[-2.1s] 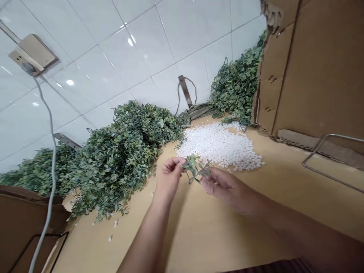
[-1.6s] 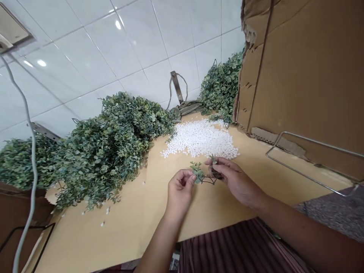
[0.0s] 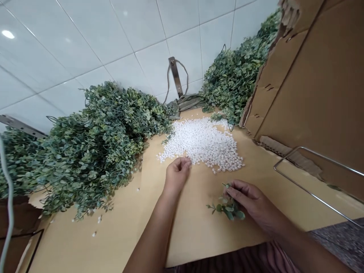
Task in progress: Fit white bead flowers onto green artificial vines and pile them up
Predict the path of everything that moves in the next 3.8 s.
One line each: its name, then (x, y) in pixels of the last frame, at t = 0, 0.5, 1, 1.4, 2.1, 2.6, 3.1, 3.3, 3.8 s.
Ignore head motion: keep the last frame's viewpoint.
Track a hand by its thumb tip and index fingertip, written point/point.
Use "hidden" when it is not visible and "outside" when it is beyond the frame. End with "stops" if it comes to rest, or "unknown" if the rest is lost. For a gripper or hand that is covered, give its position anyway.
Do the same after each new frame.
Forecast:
green artificial vine sprig: (228, 206) (208, 210) (210, 221) (209, 222) (212, 222) (215, 226) (215, 227) (215, 227) (218, 231)
white bead flower: (189, 162) (199, 190) (199, 193) (200, 193) (200, 192) (201, 192) (201, 192) (201, 192) (204, 196)
left hand: (189, 163)/(192, 163) (201, 189)/(199, 188) (201, 191)/(200, 189) (202, 194)/(201, 190) (202, 194)/(200, 189) (204, 194)/(201, 190) (204, 194)/(202, 190) (204, 194)/(202, 190) (208, 198)/(204, 195)
right hand: (224, 187)/(227, 198) (204, 193)/(206, 206) (204, 197)/(212, 209) (204, 199)/(214, 211) (206, 197)/(206, 208) (208, 198)/(210, 208) (208, 198)/(209, 208) (207, 198)/(206, 207) (209, 200)/(217, 212)

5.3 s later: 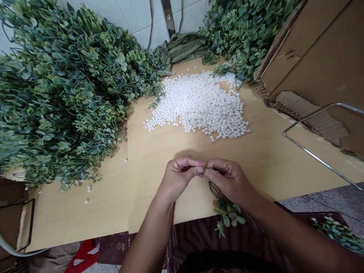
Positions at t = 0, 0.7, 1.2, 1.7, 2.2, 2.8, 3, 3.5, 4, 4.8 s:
green artificial vine sprig: (226, 209) (210, 181) (209, 174) (210, 181) (228, 180) (215, 179) (215, 180) (216, 183) stops
white bead flower: (203, 168) (213, 149) (233, 151) (213, 162) hidden hidden hidden hidden hidden hidden
white bead flower: hidden hidden hidden hidden (188, 131) (202, 161) (201, 166) (204, 172) (205, 173) (207, 175)
left hand: (209, 169)/(204, 166) (215, 224)/(201, 175) (208, 180)/(196, 174) (219, 186)/(205, 177) (188, 135)/(187, 133) (207, 163)/(201, 155) (208, 170)/(203, 162) (209, 175)/(204, 169) (210, 176)/(206, 169) (212, 180)/(207, 172)
right hand: (205, 170)/(209, 183) (211, 154)/(210, 160) (232, 166)/(234, 149) (220, 177)/(215, 182) (231, 172)/(223, 173) (220, 171)/(215, 174) (216, 174)/(211, 176) (214, 176)/(215, 185) (216, 177)/(218, 186) (217, 177)/(218, 186)

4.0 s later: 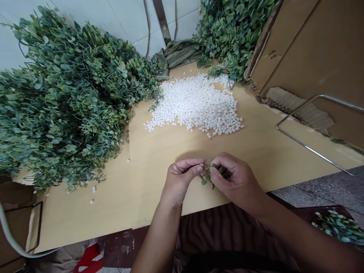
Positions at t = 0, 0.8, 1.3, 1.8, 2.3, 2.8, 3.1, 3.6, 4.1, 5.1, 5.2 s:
green artificial vine sprig: (213, 174) (213, 175) (212, 182) (210, 178) (209, 181) (210, 183) (211, 185) (214, 186) (214, 179) stops
left hand: (206, 167)/(203, 162) (209, 170)/(204, 165) (208, 169)/(205, 164) (206, 168)/(202, 163) (206, 166)/(205, 162) (206, 167)/(204, 163) (211, 169)/(207, 165) (213, 170)/(208, 167) (195, 163)/(196, 156) (204, 161)/(205, 156) (205, 157)/(207, 155)
right hand: (213, 169)/(215, 177) (214, 169)/(215, 177) (213, 171)/(211, 178) (211, 169)/(212, 176) (210, 169)/(213, 176) (209, 169)/(213, 176) (210, 171)/(214, 178) (210, 171)/(215, 177) (210, 164)/(211, 167) (213, 169)/(207, 169) (215, 166)/(209, 170)

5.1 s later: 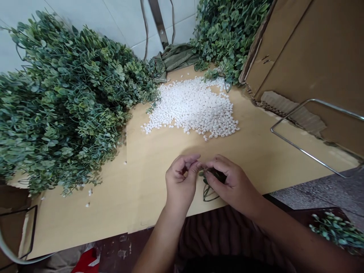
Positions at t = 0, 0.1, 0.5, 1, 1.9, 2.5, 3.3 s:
green artificial vine sprig: (210, 182) (211, 181) (211, 180) (214, 177) (204, 185) (205, 184) (202, 182)
white bead flower: hidden hidden (189, 132) (185, 140) (189, 167) stops
left hand: (199, 164)/(200, 159) (200, 161)/(202, 158) (186, 134)/(189, 132) (188, 141)/(186, 141) (192, 166)/(191, 162) (191, 168)/(189, 163) (190, 169)/(189, 164)
right hand: (208, 172)/(202, 173) (210, 169)/(204, 173) (211, 170)/(209, 176) (209, 166)/(203, 168) (198, 172)/(198, 180) (196, 173)/(195, 180) (197, 171)/(198, 178)

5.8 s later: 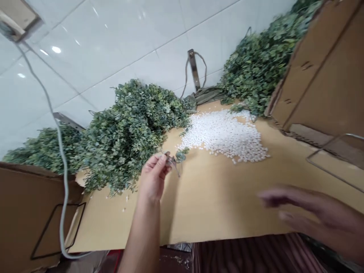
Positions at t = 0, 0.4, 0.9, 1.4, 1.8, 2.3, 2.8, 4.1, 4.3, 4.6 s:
green artificial vine sprig: (175, 159) (226, 181) (234, 186) (267, 190) (265, 189) (255, 195) (248, 199) stops
white bead flower: hidden hidden hidden hidden (237, 158) (236, 174) (233, 176) (234, 179) stops
left hand: (170, 156)/(168, 155) (231, 185)/(225, 185) (242, 198)/(241, 200) (227, 171)/(232, 167) (234, 161)/(238, 163) (240, 176)/(237, 172) (237, 177)/(235, 176) stops
right hand: (265, 210)/(253, 195) (235, 178)/(231, 179) (239, 182)/(240, 185) (262, 180)/(259, 183) (264, 177)/(257, 183) (248, 180)/(250, 192) (240, 183)/(246, 195) (242, 185)/(248, 195) (242, 185)/(250, 195) (242, 185)/(251, 195)

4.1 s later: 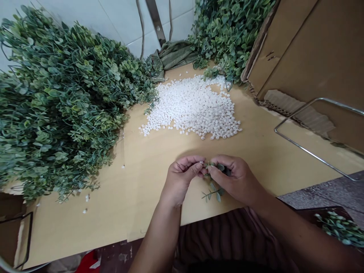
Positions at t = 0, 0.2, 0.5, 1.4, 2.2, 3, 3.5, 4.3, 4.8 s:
right hand: (210, 168)/(216, 179) (211, 169)/(217, 178) (210, 168)/(219, 178) (211, 167)/(216, 176) (211, 168)/(210, 177) (212, 166)/(209, 175) (211, 167)/(210, 177) (212, 167)/(209, 177) (213, 167)/(212, 176)

